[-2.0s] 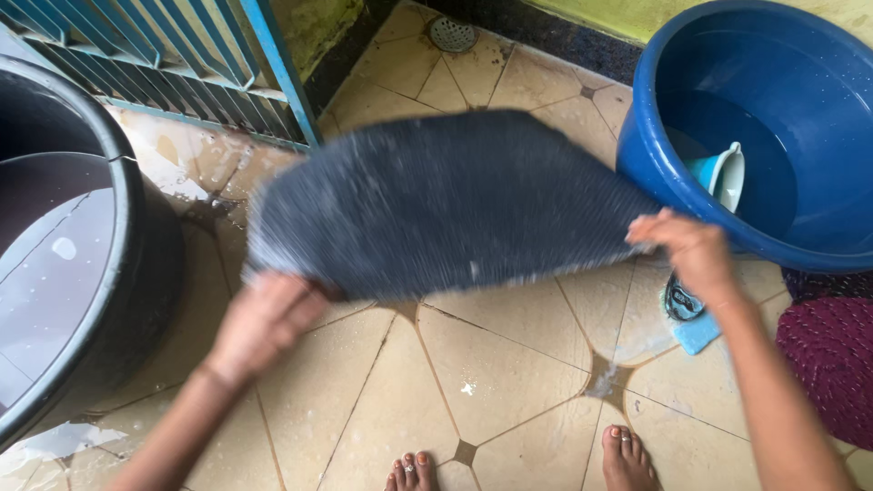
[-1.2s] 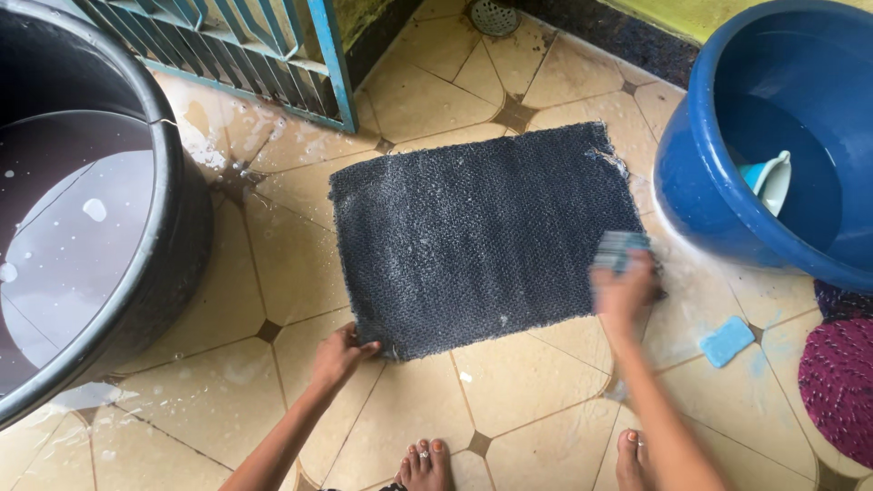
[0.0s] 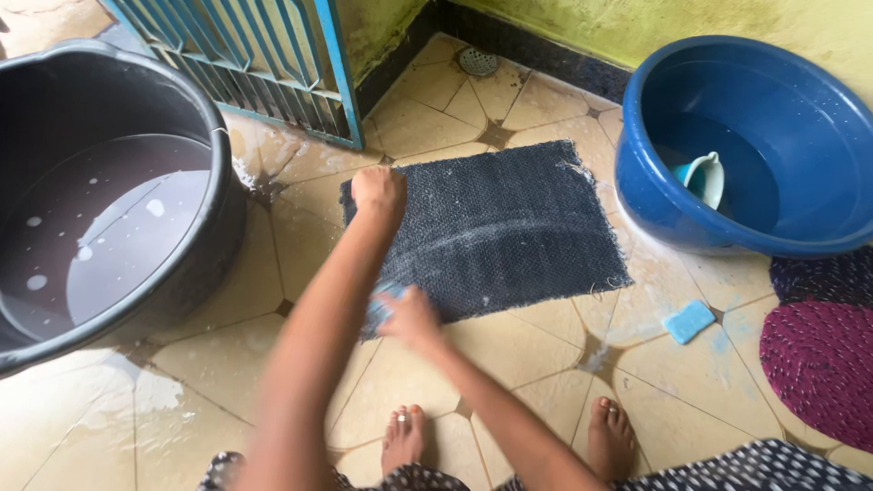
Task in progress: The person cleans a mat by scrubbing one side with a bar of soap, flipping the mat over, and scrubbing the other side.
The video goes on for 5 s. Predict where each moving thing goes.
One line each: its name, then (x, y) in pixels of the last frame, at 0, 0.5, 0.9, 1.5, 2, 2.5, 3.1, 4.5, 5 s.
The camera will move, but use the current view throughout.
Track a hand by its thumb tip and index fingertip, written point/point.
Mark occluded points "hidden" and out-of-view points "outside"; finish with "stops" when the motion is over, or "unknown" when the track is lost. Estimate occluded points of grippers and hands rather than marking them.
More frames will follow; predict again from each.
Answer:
small blue scrub brush: (386, 307) (544, 272) (484, 288) (402, 314) (584, 269) (453, 270) (427, 274) (569, 208) (402, 226)
left hand: (392, 200)/(391, 202) (389, 318)/(360, 312) (378, 321)/(369, 323) (380, 322)/(371, 324) (381, 322)/(373, 323) (378, 321)/(368, 327) (371, 327)/(366, 321) (413, 284)/(367, 286) (406, 295)/(364, 289)
right hand: (391, 331)/(388, 296) (522, 281)/(549, 265) (476, 310)/(480, 282) (415, 332)/(411, 297) (558, 280)/(585, 258) (449, 298)/(455, 264) (427, 301)/(430, 267) (540, 220)/(565, 200) (400, 259)/(405, 231)

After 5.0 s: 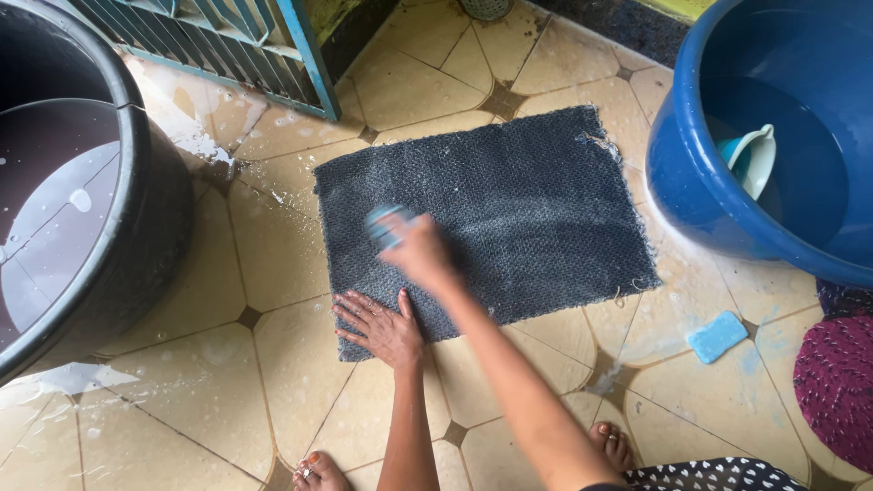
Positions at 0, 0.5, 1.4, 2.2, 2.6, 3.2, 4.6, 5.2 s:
small blue scrub brush: (390, 226) (454, 193) (430, 182) (512, 206) (405, 276) (417, 305) (617, 268) (540, 215)
left hand: (395, 297)/(347, 292) (400, 289)/(347, 291) (400, 288)/(347, 290) (393, 278)/(346, 281) (348, 243)/(330, 244) (382, 240)/(363, 237) (367, 265)/(351, 262) (406, 243)/(384, 234)
right hand: (388, 261)/(394, 227) (438, 226)/(463, 197) (421, 200)/(445, 193) (483, 232)/(515, 204) (404, 312)/(412, 282) (414, 298)/(432, 298) (578, 281)/(611, 261) (517, 245)/(535, 213)

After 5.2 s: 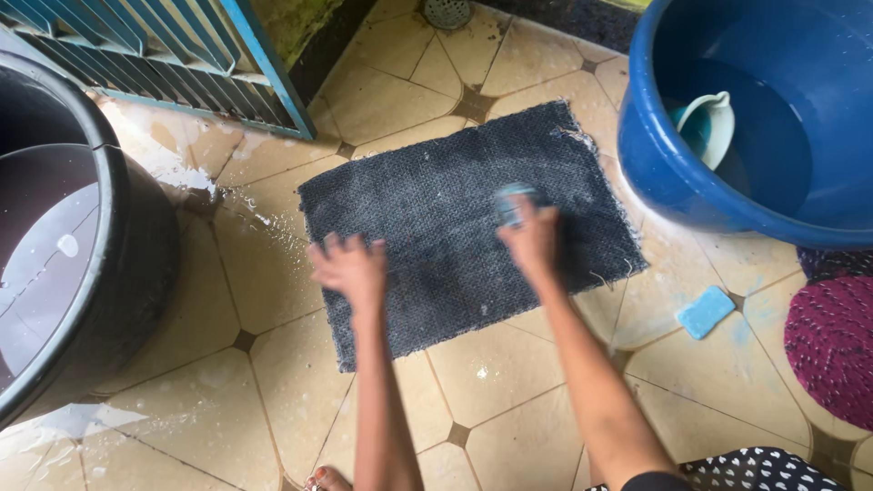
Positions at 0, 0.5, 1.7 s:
small blue scrub brush: (517, 206) (424, 234) (423, 214)
left hand: (388, 246)/(366, 239) (467, 243)/(425, 216) (465, 253)/(458, 215)
right hand: (498, 238)/(512, 205) (479, 241)/(480, 208) (500, 233)/(508, 207)

